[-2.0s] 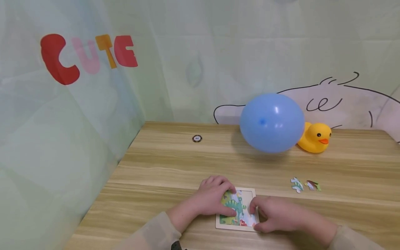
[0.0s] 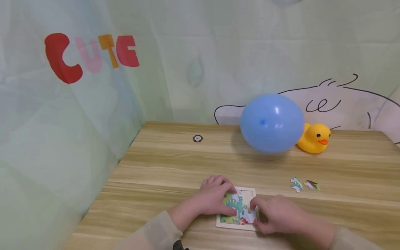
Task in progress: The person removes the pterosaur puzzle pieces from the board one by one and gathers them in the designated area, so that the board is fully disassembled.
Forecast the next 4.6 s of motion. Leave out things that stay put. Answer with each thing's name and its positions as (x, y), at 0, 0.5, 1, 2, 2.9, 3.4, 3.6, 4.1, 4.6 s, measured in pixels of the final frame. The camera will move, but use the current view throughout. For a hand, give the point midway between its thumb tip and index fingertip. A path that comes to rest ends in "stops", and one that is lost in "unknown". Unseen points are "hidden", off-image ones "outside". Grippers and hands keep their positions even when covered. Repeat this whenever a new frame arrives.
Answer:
white puzzle piece with red patch: (249, 217) (260, 197) (273, 185) (280, 182) stops
right hand: (244, 213) (257, 196) (269, 185) (275, 183) (263, 185) (245, 192) (241, 195) (237, 197) (236, 197)

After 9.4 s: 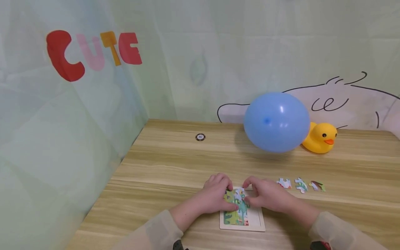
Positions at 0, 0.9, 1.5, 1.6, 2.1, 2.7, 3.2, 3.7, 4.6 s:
pale blue and green puzzle piece: (239, 194) (267, 193) (283, 196) (283, 196) (288, 198) (288, 199) (287, 196) stops
right hand: (236, 192) (262, 190) (277, 193) (278, 194) (283, 196) (281, 197) (273, 196) (252, 199) (235, 207)

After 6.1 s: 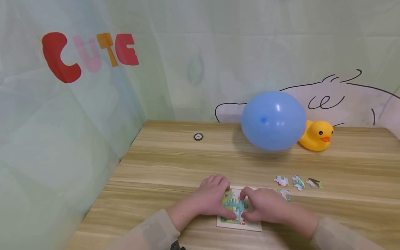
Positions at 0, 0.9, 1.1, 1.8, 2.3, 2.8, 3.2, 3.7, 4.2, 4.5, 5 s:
teal green puzzle piece: (239, 206) (239, 206) (239, 206) (239, 206) (240, 206) (240, 205) (240, 203) (248, 200) (266, 196) (279, 194) (297, 194)
right hand: (233, 206) (233, 205) (234, 205) (236, 203) (237, 202) (237, 202) (237, 201) (247, 198) (263, 195) (275, 193) (294, 194)

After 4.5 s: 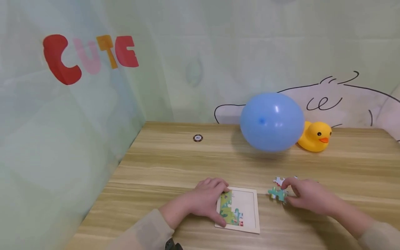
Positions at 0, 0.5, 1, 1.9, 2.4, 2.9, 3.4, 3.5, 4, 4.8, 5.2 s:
teal green puzzle piece: (278, 194) (296, 194) (301, 199) stops
right hand: (275, 193) (293, 194) (296, 198) (296, 198) (292, 197) (258, 204) (239, 213) (237, 213) (231, 215) stops

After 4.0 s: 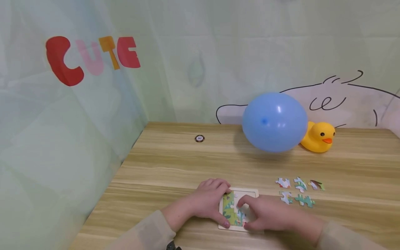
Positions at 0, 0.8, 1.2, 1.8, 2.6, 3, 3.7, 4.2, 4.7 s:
green and blue puzzle piece with red mushroom: (239, 219) (240, 218) (240, 218) (242, 217) (249, 211) (259, 208) (279, 199) (297, 197) (313, 200)
right hand: (233, 216) (233, 215) (232, 215) (236, 213) (244, 206) (255, 203) (273, 195) (291, 193) (306, 196)

